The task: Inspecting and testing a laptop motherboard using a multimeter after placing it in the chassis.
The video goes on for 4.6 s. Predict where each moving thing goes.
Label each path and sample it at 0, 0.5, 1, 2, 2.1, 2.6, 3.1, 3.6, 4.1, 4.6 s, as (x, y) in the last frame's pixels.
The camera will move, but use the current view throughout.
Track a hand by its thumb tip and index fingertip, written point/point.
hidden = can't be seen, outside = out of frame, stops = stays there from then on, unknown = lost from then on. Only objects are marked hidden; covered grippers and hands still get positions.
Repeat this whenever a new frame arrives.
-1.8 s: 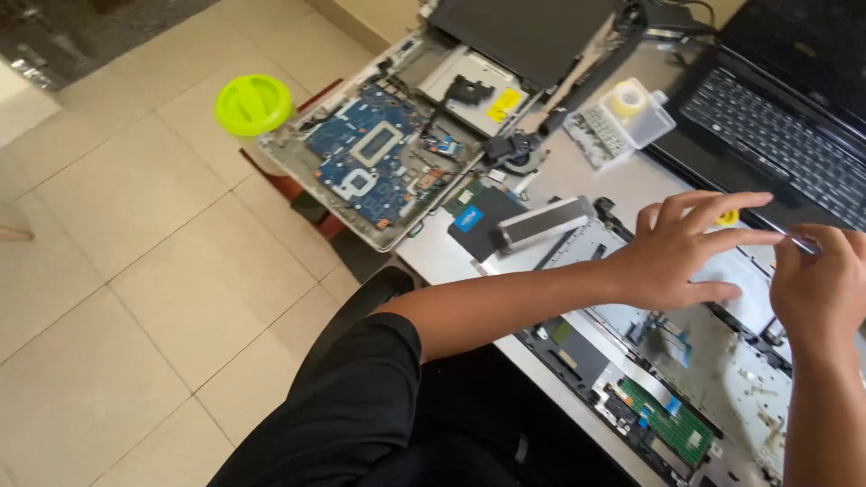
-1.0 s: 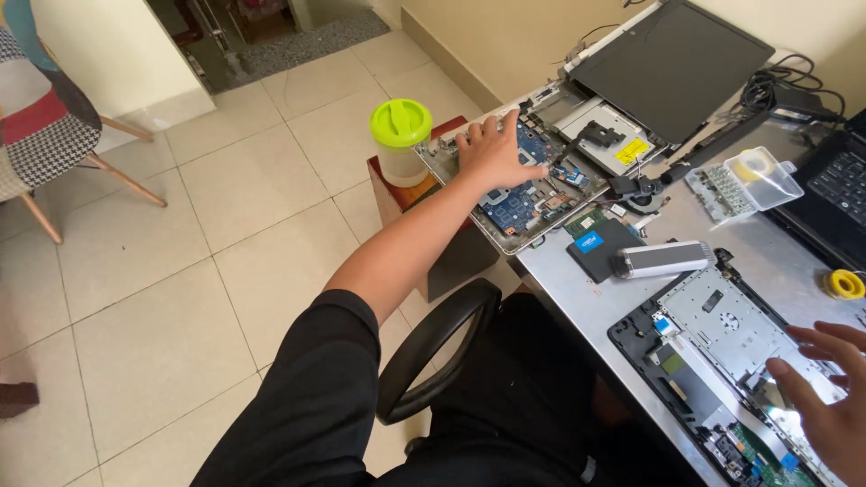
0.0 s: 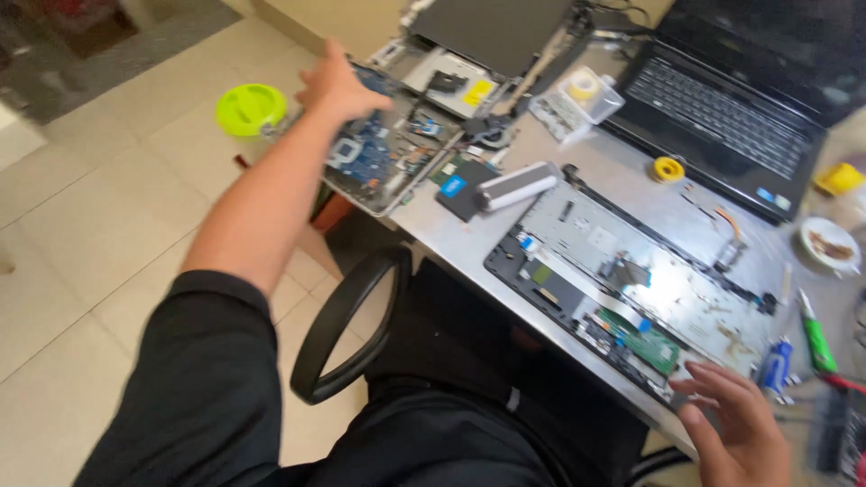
blue laptop motherboard: (355, 135) (494, 181) (658, 353) (623, 367) (631, 354) (663, 259) (644, 247) (613, 211) (623, 274) (538, 206)
left hand: (391, 107)/(329, 41) (565, 191)/(537, 97) (692, 401)/(797, 311) (584, 300)/(595, 283) (586, 292)/(594, 279) (593, 206)/(641, 184) (567, 175)/(609, 154) (558, 223)/(541, 177) (577, 280)/(585, 265) (511, 251)/(518, 246)
right hand: (688, 406)/(695, 372) (656, 399)/(648, 368) (619, 399)/(628, 370) (636, 440)/(642, 413) (650, 409)/(671, 377) (683, 313)/(670, 294) (654, 330)/(722, 289) (658, 249)/(658, 191) (702, 282)/(652, 198) (715, 251)/(714, 166)

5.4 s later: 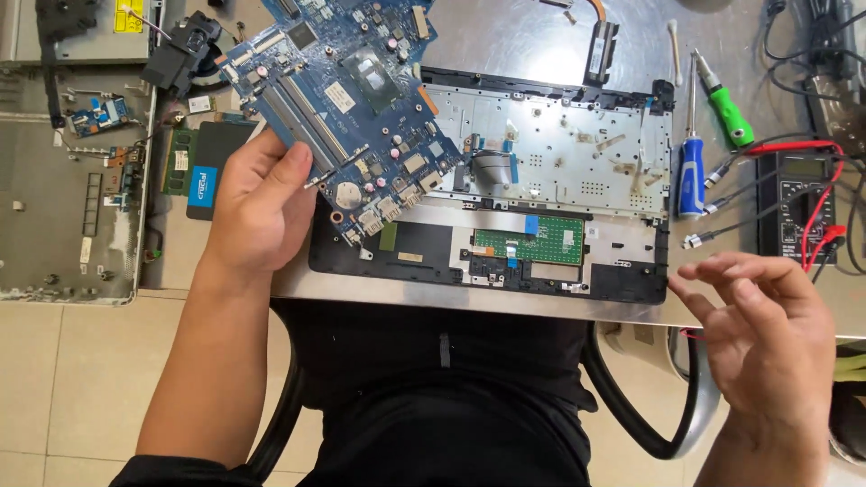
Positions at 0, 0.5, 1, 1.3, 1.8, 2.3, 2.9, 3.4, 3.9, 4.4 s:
blue laptop motherboard: (352, 95) (302, 71) (295, 75) (311, 101) (273, 135) (314, 203) (295, 189) (302, 189) (286, 179) (283, 149)
black laptop palmrest chassis with metal keyboard plate: (501, 187) (501, 187) (515, 202) (520, 196) (574, 207) (589, 235) (591, 183) (553, 161) (549, 185) (519, 217)
left hand: (302, 154)/(324, 126) (256, 137)/(275, 113) (256, 154)/(279, 134) (275, 170)/(264, 196) (237, 235)/(257, 197) (255, 276)/(278, 240) (288, 296)/(302, 289) (293, 290)/(315, 268) (222, 272)/(243, 276) (156, 177)/(201, 168)
right hand: (737, 286)/(738, 283) (751, 290)/(750, 274) (709, 325)/(708, 307) (615, 289)/(629, 292) (705, 253)/(716, 272) (774, 144)/(746, 147) outside/(613, 3) outside/(508, 19) (431, 30)/(418, 9) (407, 77)/(383, 59)

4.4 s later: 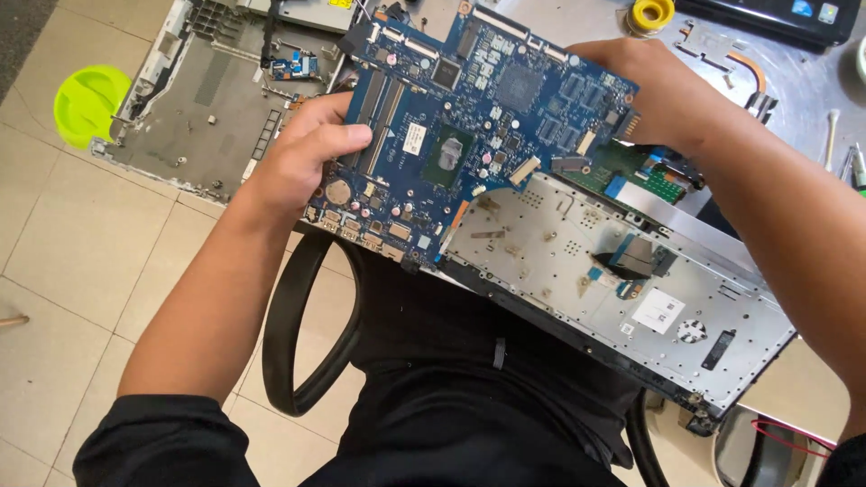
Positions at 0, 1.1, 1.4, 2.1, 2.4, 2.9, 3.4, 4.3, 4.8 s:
blue laptop motherboard: (460, 135) (427, 49) (449, 65) (523, 155) (548, 207) (542, 218) (529, 219) (538, 225) (530, 219)
black laptop palmrest chassis with metal keyboard plate: (622, 257) (603, 242) (612, 242) (611, 255) (611, 255) (611, 255) (611, 255) (611, 255) (609, 244)
left hand: (364, 131)/(388, 133) (349, 71)/(376, 72) (379, 88)/(398, 95) (456, 141)/(487, 104) (509, 154)/(522, 135) (499, 229)/(534, 144) (482, 246)/(534, 157) (487, 251)/(542, 167) (516, 255)/(564, 149)
right hand: (569, 102)/(551, 82) (505, 119)/(491, 107) (523, 124)/(502, 110) (673, 186)/(648, 114) (656, 315)/(664, 244) (612, 346)/(626, 299) (597, 348)/(600, 296) (591, 378)/(593, 324) (845, 346)/outside

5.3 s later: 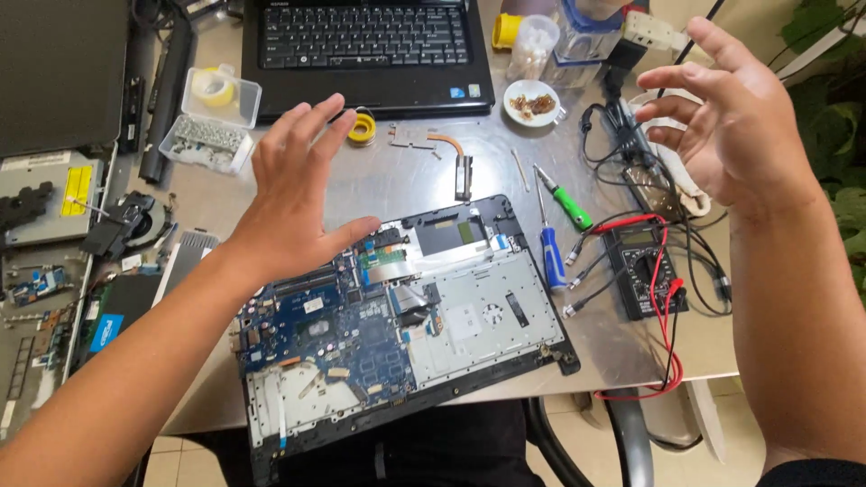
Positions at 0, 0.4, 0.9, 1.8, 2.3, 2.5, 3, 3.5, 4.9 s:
black power plug with cord: hidden hidden (630, 77) (618, 103) (635, 100) (638, 87) (639, 60) (632, 69) (638, 58)
left hand: (379, 222)/(353, 120) (474, 181)/(480, 92) (526, 125)/(533, 69) (616, 128)/(625, 103) (633, 104)/(647, 95) (624, 109)/(640, 97) (629, 91)/(642, 64) (640, 88)/(633, 70) (644, 52)/(644, 76)
right hand: (681, 75)/(692, 24) (647, 2)/outside outside (788, 10)/(772, 25) (681, 30)/outside (685, 51)/(684, 15) (679, 57)/(690, 11) (674, 48)/(679, 9) (687, 38)/(676, 43)

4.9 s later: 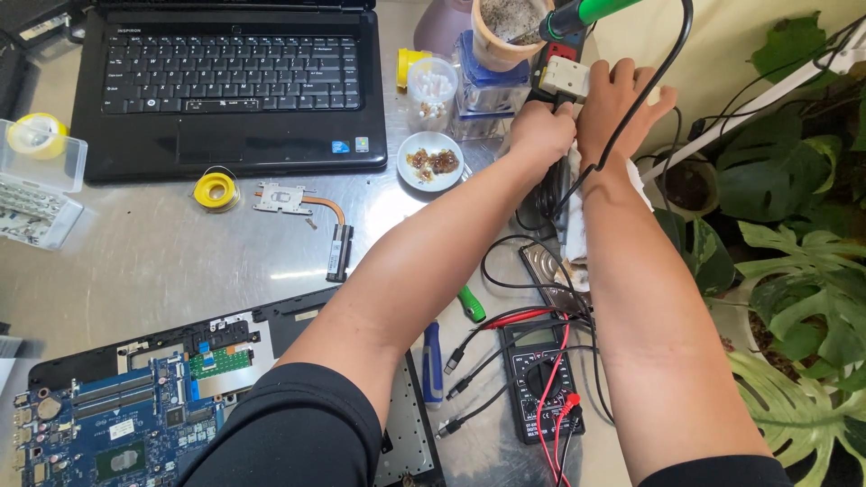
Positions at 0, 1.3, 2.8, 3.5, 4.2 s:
red and black multimeter leads: (551, 386) (551, 386) (551, 386) (555, 422) (548, 387)
left hand: (564, 103)/(566, 131) (563, 109)/(564, 103) outside outside outside
right hand: (620, 85)/(605, 92) (589, 87)/(592, 83) (610, 321)/(608, 299) outside/(540, 479) (464, 434)/(467, 411)

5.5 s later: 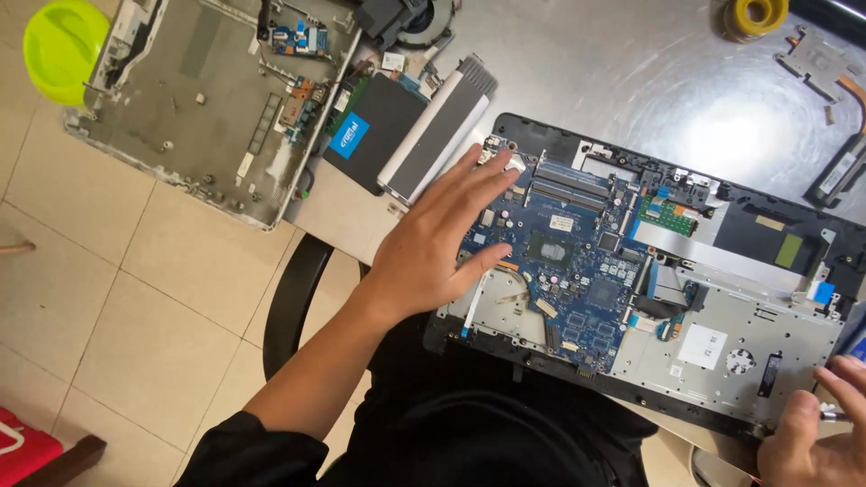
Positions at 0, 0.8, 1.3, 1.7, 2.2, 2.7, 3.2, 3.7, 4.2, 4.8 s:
blue laptop motherboard: (562, 254) (545, 243) (548, 255) (556, 250) stops
left hand: (512, 249)/(514, 176) (488, 224)/(470, 132) (470, 246)/(460, 173) (482, 245)/(464, 171) (487, 244)/(468, 174) (483, 244)/(464, 175) (474, 232)/(478, 184) (484, 238)/(482, 186) (488, 233)/(491, 188) (491, 228)/(496, 191)

